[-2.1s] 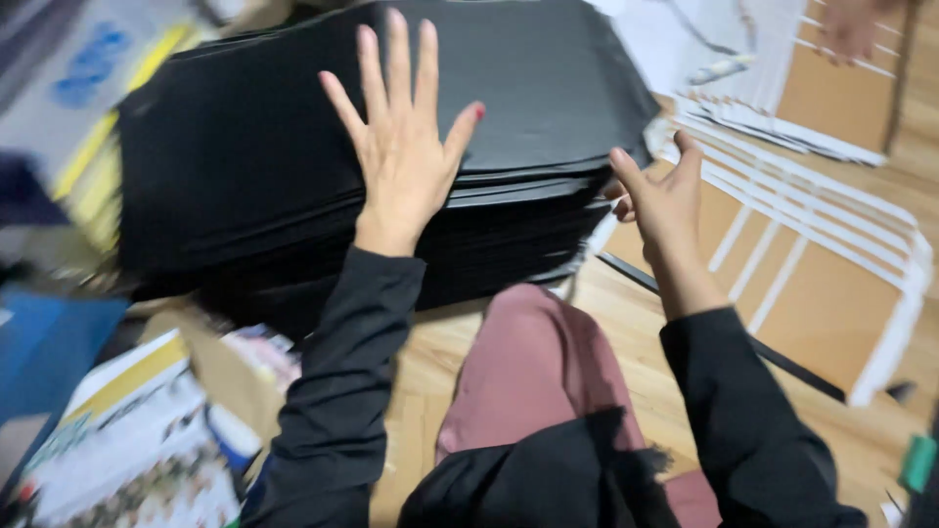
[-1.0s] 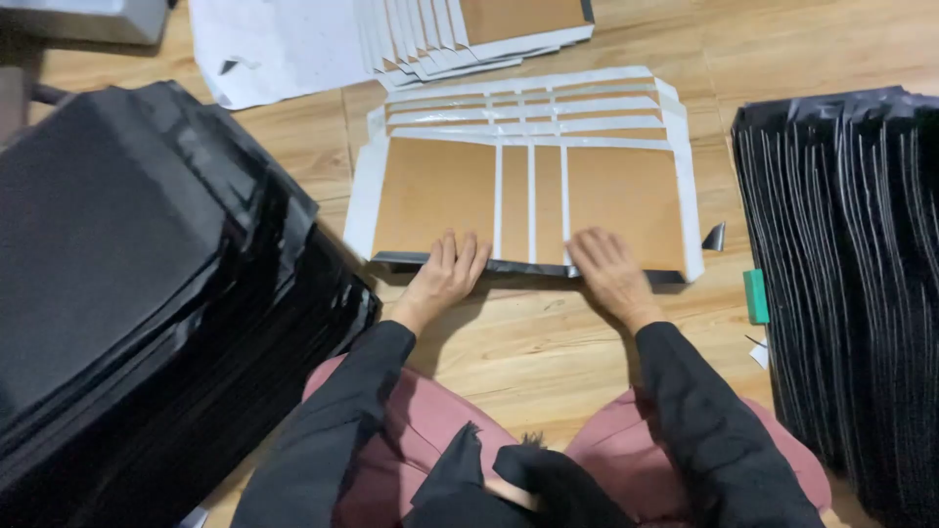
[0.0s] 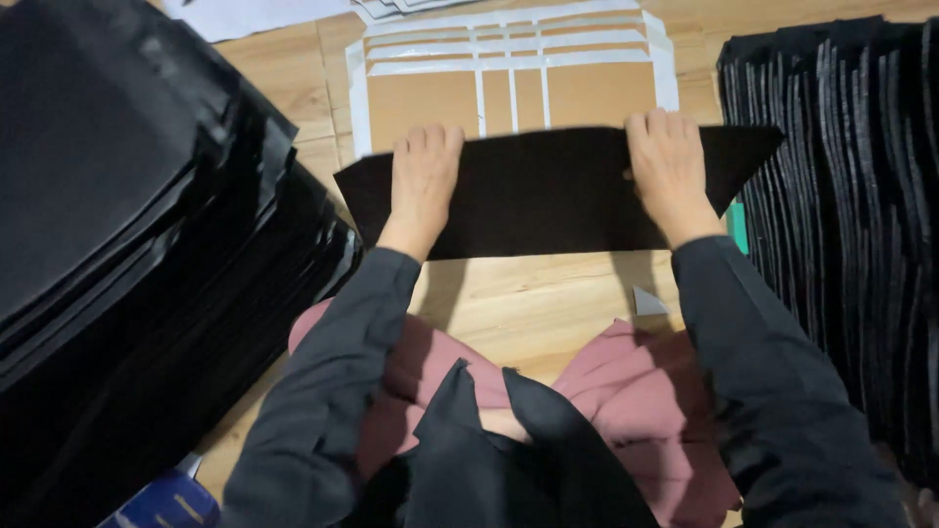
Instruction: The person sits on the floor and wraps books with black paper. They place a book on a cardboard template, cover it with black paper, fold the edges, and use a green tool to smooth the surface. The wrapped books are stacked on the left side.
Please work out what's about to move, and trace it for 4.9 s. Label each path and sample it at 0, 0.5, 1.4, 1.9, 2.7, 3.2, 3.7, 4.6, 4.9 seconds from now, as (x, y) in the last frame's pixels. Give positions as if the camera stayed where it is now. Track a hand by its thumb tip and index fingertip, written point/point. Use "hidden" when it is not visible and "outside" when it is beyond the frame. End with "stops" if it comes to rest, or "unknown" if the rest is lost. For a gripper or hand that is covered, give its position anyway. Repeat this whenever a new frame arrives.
black paper-covered cardboard cover: (555, 191) (534, 211) (538, 199) (539, 196) (531, 206) (531, 204) (532, 205) (574, 170) outside
small green smoothing tool: (737, 227) (737, 227) (723, 230) (516, 251) (652, 234) (561, 246) hidden hidden hidden
left hand: (437, 159)/(447, 151) (439, 204)/(441, 144) (458, 272)/(461, 215) (448, 276)/(459, 214) (456, 281)/(459, 213) (433, 273)/(458, 223) (429, 273)/(455, 222) (432, 239)/(428, 268) (159, 308)/(183, 319)
right hand: (635, 182)/(640, 135) (599, 142)/(583, 124) (738, 241)/(741, 234) (534, 270)/(536, 253) (635, 250)/(656, 239) (564, 265)/(578, 259) (715, 231)/(728, 230) (685, 273)/(692, 275) (652, 140)/(653, 137)

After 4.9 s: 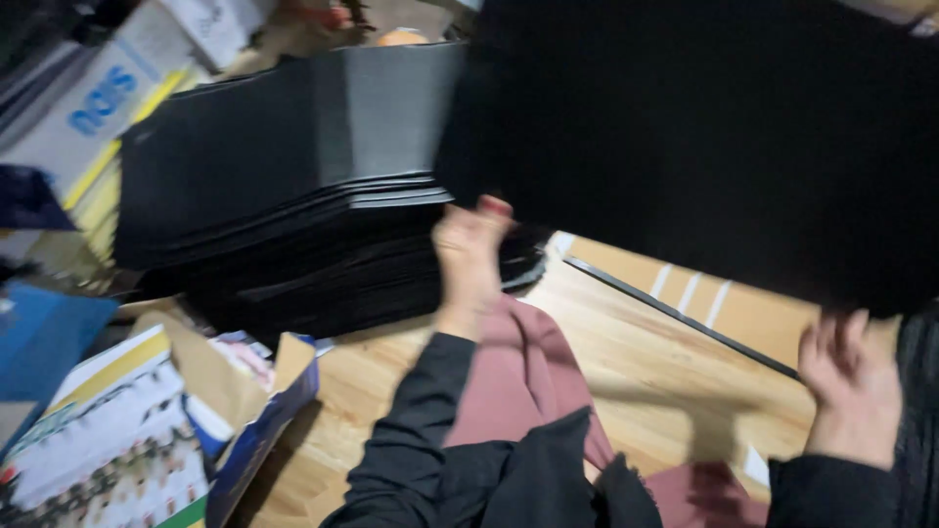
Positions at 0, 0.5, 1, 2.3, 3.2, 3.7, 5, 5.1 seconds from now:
black paper-covered cardboard cover: (704, 147) (369, 127) (341, 136) stops
black paper-covered cardboard cover: (697, 301) (697, 301) (697, 301) (741, 305) (724, 300) (705, 302) stops
small green smoothing tool: hidden hidden (864, 452) (864, 452) (864, 452) (864, 452) (687, 341) (601, 313)
left hand: (502, 212)/(509, 227) (176, 209)/(125, 201) (255, 221)/(253, 208) (647, 284)/(649, 284) (633, 257)/(653, 226) (632, 257)/(671, 229) (580, 319)/(595, 265) (583, 320)/(597, 266)
right hand: (854, 316)/(853, 317) (533, 148)/(564, 138) (654, 288)/(657, 267) (792, 367)/(779, 346) (806, 326)/(828, 287) (778, 300)/(803, 262) (683, 368)/(696, 363) (613, 339)/(621, 337)

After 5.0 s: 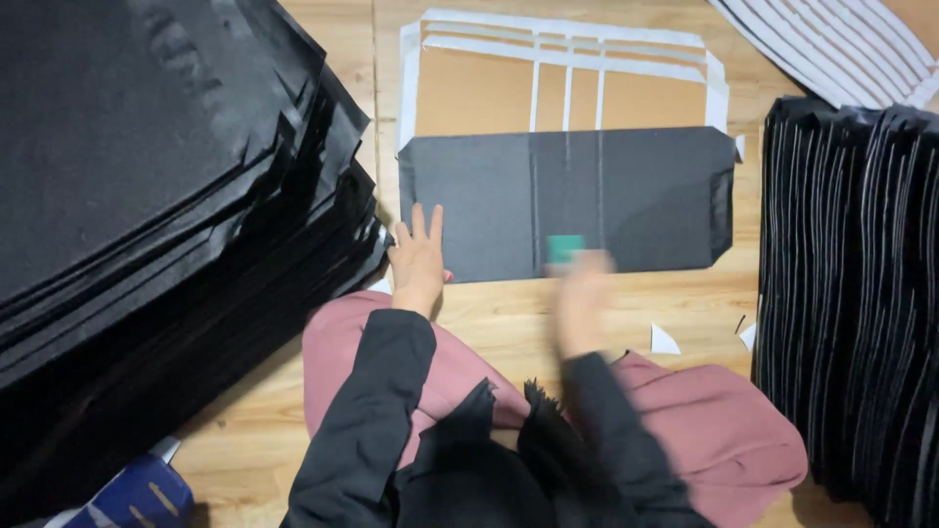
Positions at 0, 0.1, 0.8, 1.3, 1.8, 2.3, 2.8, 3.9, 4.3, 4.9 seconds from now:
black paper-covered cardboard cover: (566, 202) (570, 200) (574, 206) (561, 197) (575, 192) (583, 192) (626, 122) (82, 109) (98, 103) (98, 103)
small green smoothing tool: (565, 249) (465, 266) (750, 269) (729, 288) stops
left hand: (448, 275)/(438, 206) (450, 276)/(441, 206) (464, 276)/(428, 214) (442, 261)/(446, 276) (432, 220)/(434, 235) (452, 217)/(444, 230) (435, 192)/(428, 194) outside outside (504, 217)/(527, 194)
right hand: (570, 273)/(581, 263) (490, 282)/(498, 273) (739, 272)/(777, 259) (693, 262)/(701, 265) (693, 286)/(707, 287) (706, 277)/(699, 288) (748, 255)/(738, 270) (282, 109)/(310, 74) (369, 148)/(388, 124) (620, 210)/(621, 196)

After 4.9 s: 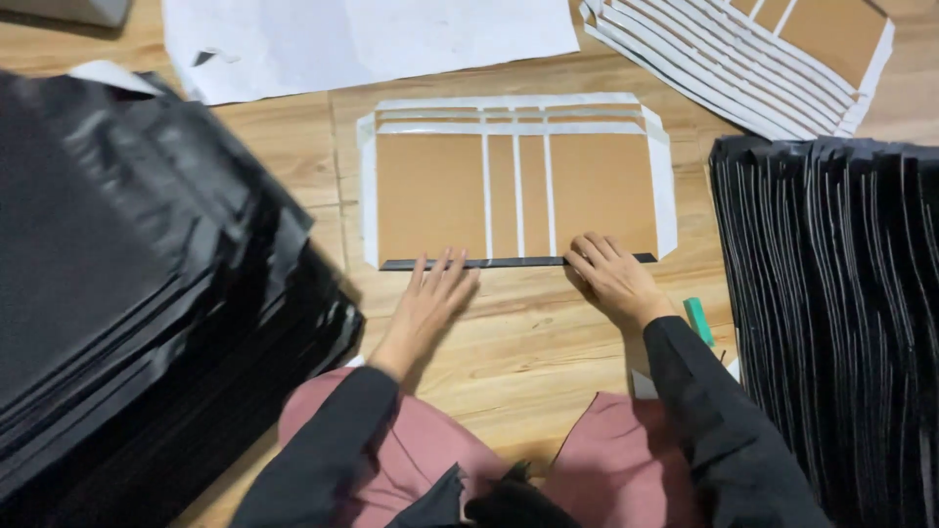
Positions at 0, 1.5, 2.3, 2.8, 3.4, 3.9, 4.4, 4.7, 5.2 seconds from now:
black paper-covered cardboard cover: (518, 197) (536, 241) (523, 253) (513, 265) (515, 260) (520, 259) (518, 263) (485, 262) (533, 277)
black paper-covered cardboard cover with loose edges: hidden hidden hidden hidden hidden hidden hidden (642, 311) (528, 335)
small green smoothing tool: (698, 321) hidden (691, 310) (432, 337) (510, 305) (653, 280) (562, 288) (624, 303) (725, 328)
left hand: (459, 290)/(477, 267) (428, 241)/(439, 198) (424, 337)/(416, 297) (411, 340)/(395, 287) (407, 336)/(397, 286) (384, 328)/(397, 287) (390, 341)/(395, 285) (404, 341)/(397, 290) (386, 332)/(419, 334)
right hand: (573, 269)/(571, 256) (625, 226)/(628, 176) (681, 321)/(702, 309) (455, 345)/(455, 328) (531, 314)/(534, 311) (640, 290)/(656, 282) (555, 303)/(558, 305) (699, 323)/(720, 313) (703, 335)/(713, 330)

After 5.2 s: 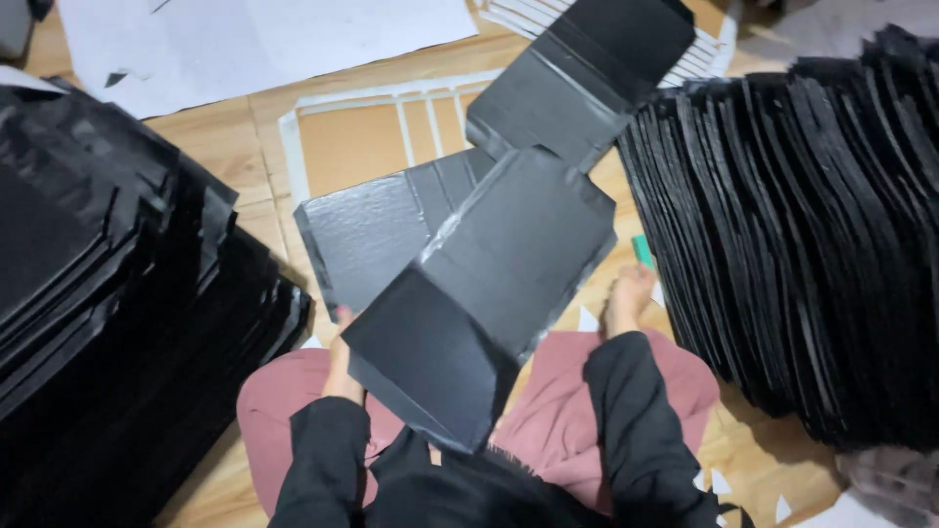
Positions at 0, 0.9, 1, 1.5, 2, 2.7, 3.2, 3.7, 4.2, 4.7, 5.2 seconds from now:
black paper-covered cardboard cover: (403, 220) (403, 220) (403, 220) (403, 220) (403, 220) (403, 220) (403, 220) (403, 220) (445, 216) (450, 224) (461, 235)
black paper-covered cardboard cover with loose edges: (477, 293) (497, 351) (498, 343) (493, 224) (479, 282) (485, 328) (568, 302) outside (926, 269) hidden hidden
left hand: (340, 307)/(374, 308) (391, 444)/(402, 454) (371, 433)/(377, 430) (299, 324)/(309, 318) (334, 361)/(341, 347) (327, 412)/(337, 388) (346, 367)/(357, 357) (806, 144)/outside (419, 309)/(415, 258) (372, 287)/(316, 260) (370, 298)/(369, 316)
right hand: (634, 271)/(642, 265) (610, 310)/(609, 269) (627, 313)/(599, 311) (626, 277)/(622, 281) (584, 320)/(572, 315) (622, 353)/(601, 329) (827, 349)/(790, 309) outside (903, 407)/outside (576, 201)/(599, 211) (591, 249)/(596, 255)

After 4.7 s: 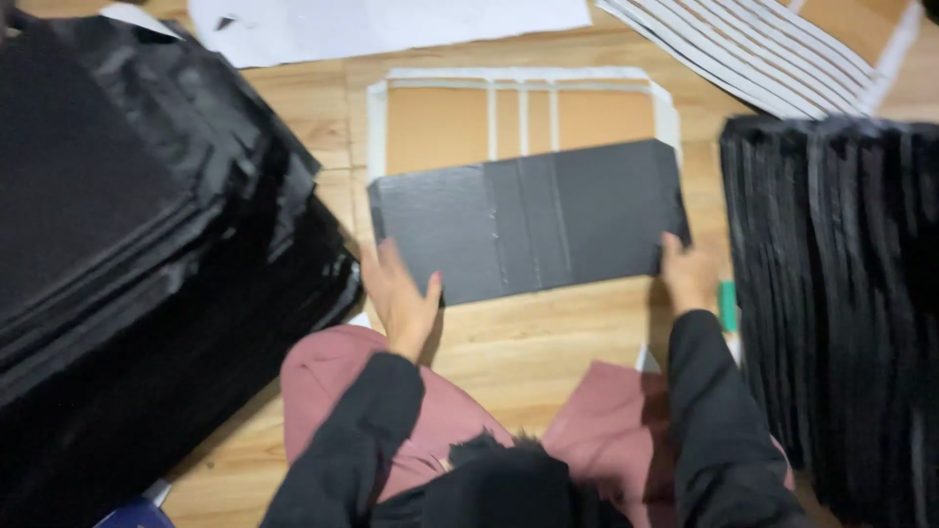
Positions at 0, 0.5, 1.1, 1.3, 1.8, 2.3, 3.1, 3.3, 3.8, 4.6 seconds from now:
black paper-covered cardboard cover: (525, 223) (530, 234) (385, 106) outside outside outside outside outside (74, 295) (218, 282)
left hand: (436, 276)/(387, 239) (429, 283)/(424, 299) (165, 282)/(184, 313) outside outside outside outside outside outside (35, 241)/(34, 212)
right hand: (670, 225)/(692, 240) (670, 278)/(673, 284) (630, 263)/(642, 222) (286, 149)/(341, 106) (173, 169)/(225, 115) (535, 190)/(543, 185) (184, 362)/(191, 374) (207, 307)/(219, 339) (352, 266)/(362, 283) (438, 259)/(448, 265)

